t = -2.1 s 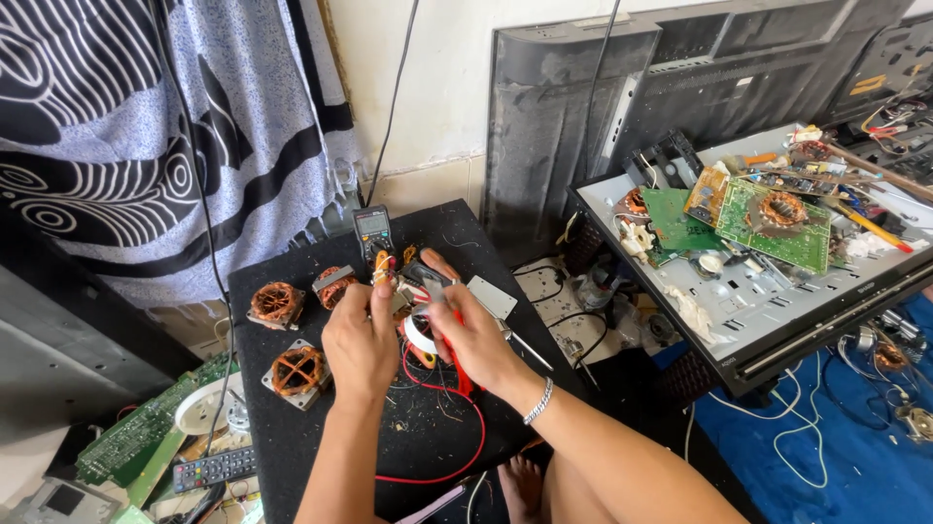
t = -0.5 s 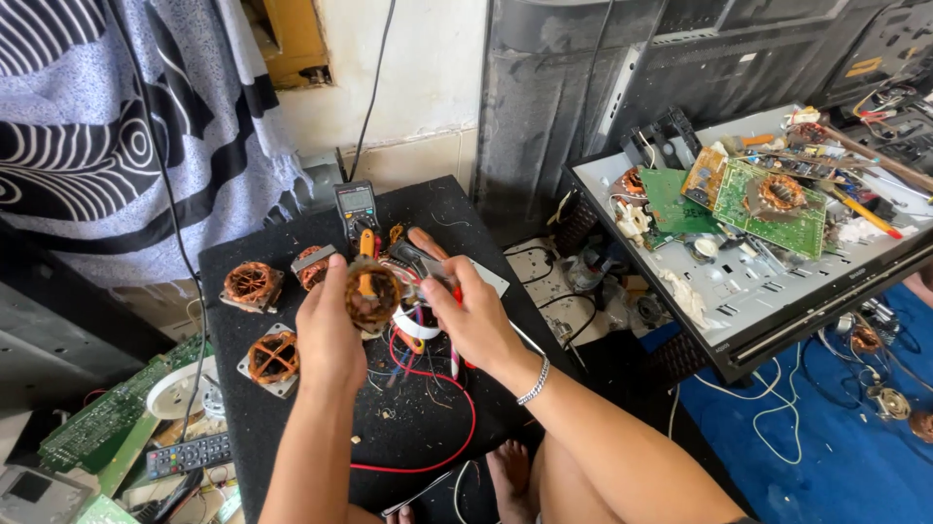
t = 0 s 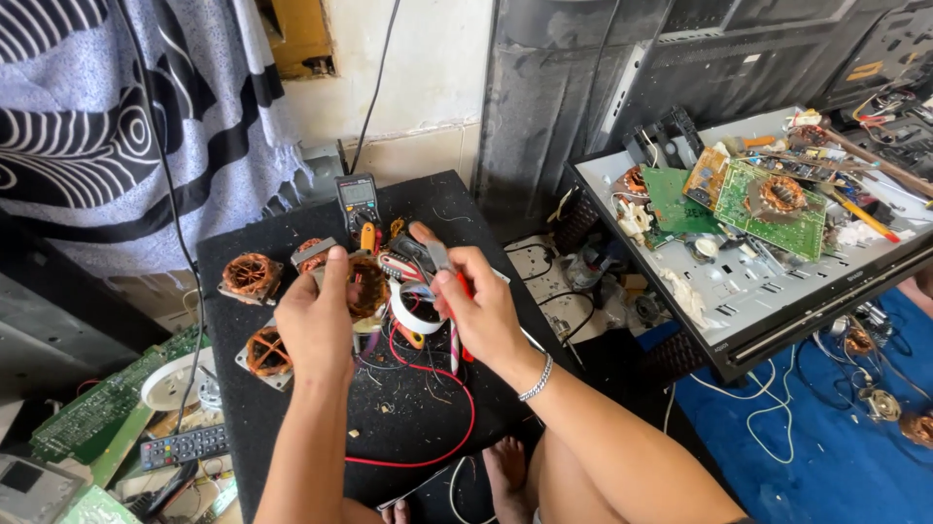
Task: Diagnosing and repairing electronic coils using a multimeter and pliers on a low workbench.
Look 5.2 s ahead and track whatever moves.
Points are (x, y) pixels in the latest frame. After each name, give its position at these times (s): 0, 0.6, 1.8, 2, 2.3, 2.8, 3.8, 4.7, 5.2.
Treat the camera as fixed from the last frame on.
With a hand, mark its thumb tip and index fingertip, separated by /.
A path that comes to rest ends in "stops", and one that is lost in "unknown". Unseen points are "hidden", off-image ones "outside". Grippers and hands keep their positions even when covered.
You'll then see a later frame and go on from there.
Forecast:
copper-wound motor stator coil: (359, 287) (367, 300) (380, 299) (388, 296) (389, 293) (386, 294) (371, 297) (372, 295) (378, 291)
red-handled pliers: (458, 287) (419, 308) (424, 318) (432, 332) (442, 336) (447, 291) (423, 305) (421, 300) (429, 304)
left hand: (338, 248)/(352, 282) (337, 256)/(355, 287) (339, 252)/(366, 290) (350, 251)/(373, 295) (364, 254)/(370, 287) (352, 252)/(378, 289) (334, 262)/(363, 287) stops
right hand: (442, 273)/(436, 267) (403, 309)/(402, 287) (408, 296)/(405, 304) (414, 295)/(409, 306) (407, 298)/(419, 309) (407, 290)/(399, 272) (421, 304)/(411, 301) (412, 308)/(397, 314) (409, 305)/(411, 314)

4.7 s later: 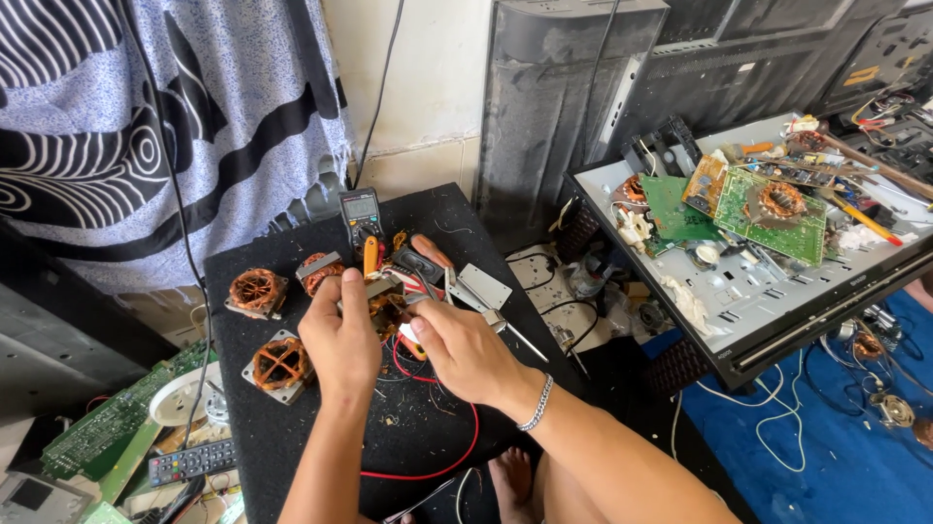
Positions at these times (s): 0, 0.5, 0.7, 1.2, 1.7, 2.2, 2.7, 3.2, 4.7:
copper-wound motor stator coil: (382, 307) (388, 304) (393, 306) (392, 313) (392, 318) (402, 321) (402, 325) (402, 323) (412, 323)
red-handled pliers: (430, 311) (438, 315) (447, 321) (443, 316) (463, 317) (472, 323) (458, 347) (459, 365) (465, 318)
left hand: (346, 274)/(373, 302) (348, 276)/(372, 306) (362, 280)/(374, 307) (360, 287)/(380, 307) (366, 291)/(383, 312) (375, 291)/(392, 312) (373, 276)/(388, 309) (381, 277)/(389, 308) (392, 279)/(387, 307)
right hand: (422, 319)/(407, 325) (418, 317)/(420, 325) (424, 312)/(423, 328) (431, 314)/(419, 317) (437, 310)/(421, 316) (439, 310)/(439, 330) (435, 315)/(431, 331) (436, 321)/(425, 337) (422, 305)/(439, 318)

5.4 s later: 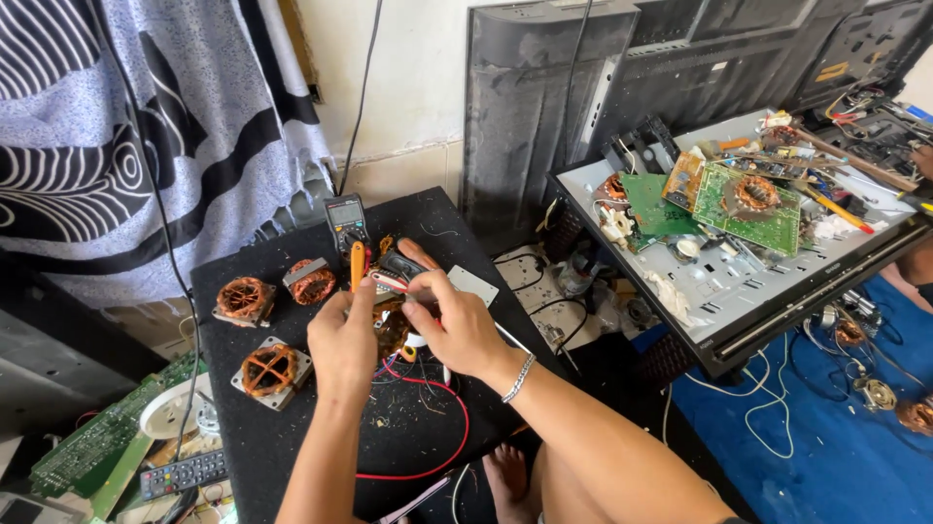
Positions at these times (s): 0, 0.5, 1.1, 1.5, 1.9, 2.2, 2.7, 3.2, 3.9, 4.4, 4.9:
copper-wound motor stator coil: (389, 323) (381, 309) (386, 308) (385, 307) (384, 310) (354, 318) (377, 317) (392, 321) (389, 288) (365, 278) (389, 284)
red-handled pliers: (442, 313) (456, 355) (459, 358) (455, 361) (448, 361) (469, 326) (461, 315) (454, 323) (461, 340) (460, 317) (453, 306)
left hand: (359, 282)/(376, 307) (389, 287)/(383, 307) (397, 292)/(384, 306) (392, 288)/(386, 304) (396, 291)/(382, 302) (328, 291)/(340, 308) (359, 290)/(369, 310) (384, 285)/(384, 312) (401, 317)/(379, 287) (387, 297)/(353, 272) (404, 311)/(378, 281)
right hand: (408, 309)/(415, 293) (419, 299)/(415, 303) (418, 304)/(418, 304) (416, 308)/(419, 307) (416, 308)/(406, 312) (451, 275)/(448, 276) (422, 301)/(416, 290) (412, 306)/(406, 313) (425, 298)/(422, 304) (424, 301)/(420, 304) (422, 285)/(411, 270)

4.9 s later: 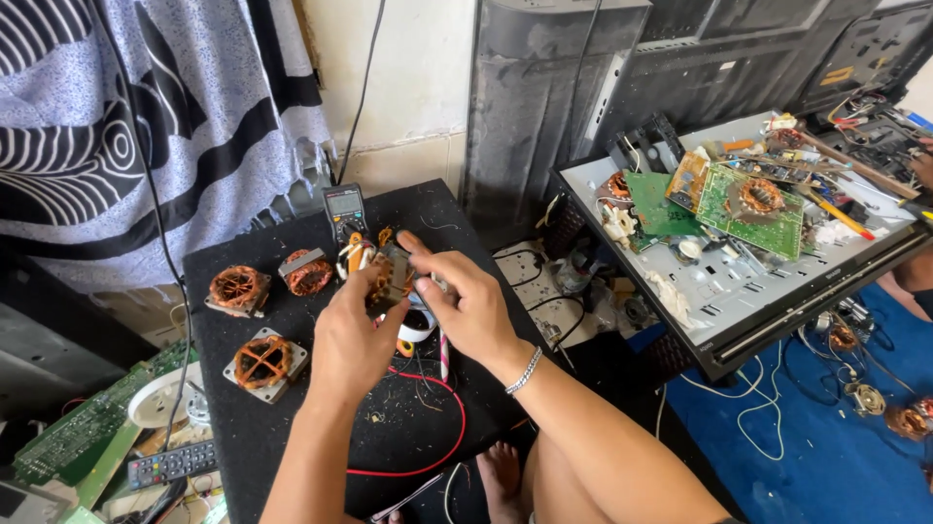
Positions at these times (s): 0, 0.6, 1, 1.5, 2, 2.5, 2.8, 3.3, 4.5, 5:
copper-wound motor stator coil: (388, 277) (355, 274) (349, 264) (335, 264) (358, 276) (365, 273) (364, 273) (365, 272) (362, 281) (360, 282)
red-handled pliers: (453, 301) (457, 307) (459, 310) (461, 314) (427, 311) (433, 330) (434, 330) (435, 333) (421, 317) (418, 319)
left hand: (402, 304)/(377, 274) (376, 292)/(347, 265) (363, 291)/(339, 265) (351, 288)/(324, 261) (351, 274)/(352, 273) (363, 276)/(361, 273) (362, 276)/(360, 271) (363, 274)/(361, 270) (353, 278)/(354, 283) (361, 275)/(349, 282)
right hand: (422, 279)/(412, 263) (420, 321)/(409, 325) (472, 250)/(483, 240) (434, 308)/(434, 301) (405, 302)/(408, 301) (403, 308)/(400, 315) stops

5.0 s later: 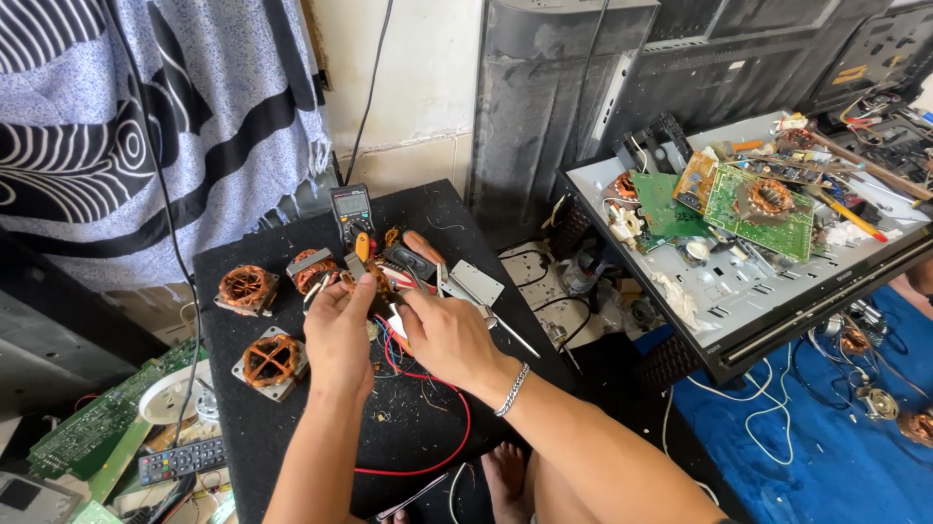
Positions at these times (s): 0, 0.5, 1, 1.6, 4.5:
copper-wound motor stator coil: (366, 282) (367, 287) (367, 293) (358, 288) (306, 275)
red-handled pliers: (423, 320) (422, 322) (419, 320) (440, 331) hidden
left hand: (367, 275)/(356, 282) (380, 277)/(363, 285) (366, 280)/(356, 290) (345, 278)/(348, 286) (270, 268)/(292, 261)

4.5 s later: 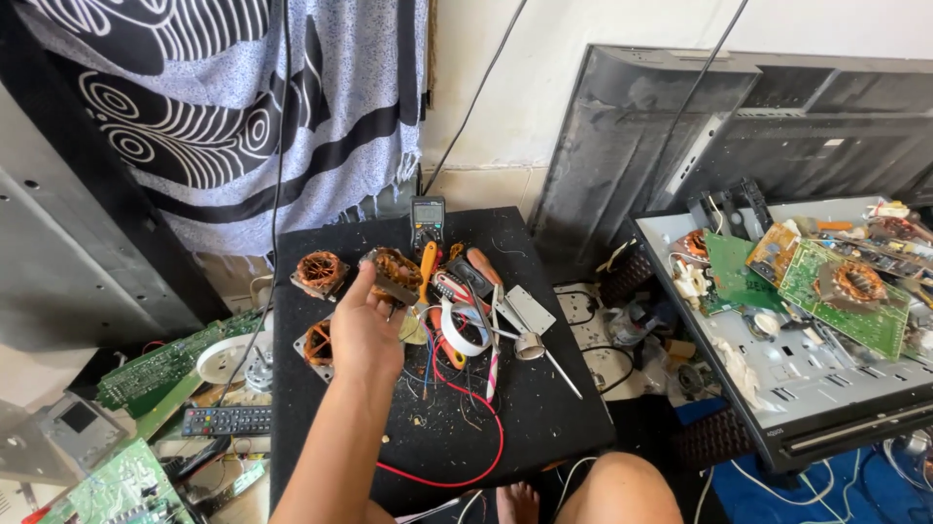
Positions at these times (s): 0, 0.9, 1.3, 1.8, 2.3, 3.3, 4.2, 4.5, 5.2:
copper-wound motor stator coil: (391, 277) (395, 279) (402, 283) (405, 284) (408, 296) (403, 296) (420, 306) (434, 306) (423, 299)
red-handled pliers: hidden hidden (610, 379) (607, 369) (561, 355) (551, 354) (514, 334) (498, 338) (500, 330)
left hand: (364, 264)/(379, 261) (366, 268)/(384, 265) (373, 271)/(384, 267) (378, 275)/(389, 271) (384, 275)/(396, 277) (385, 278)/(400, 275) (384, 264)/(404, 289) (402, 263)/(417, 290) (407, 268)/(404, 297)

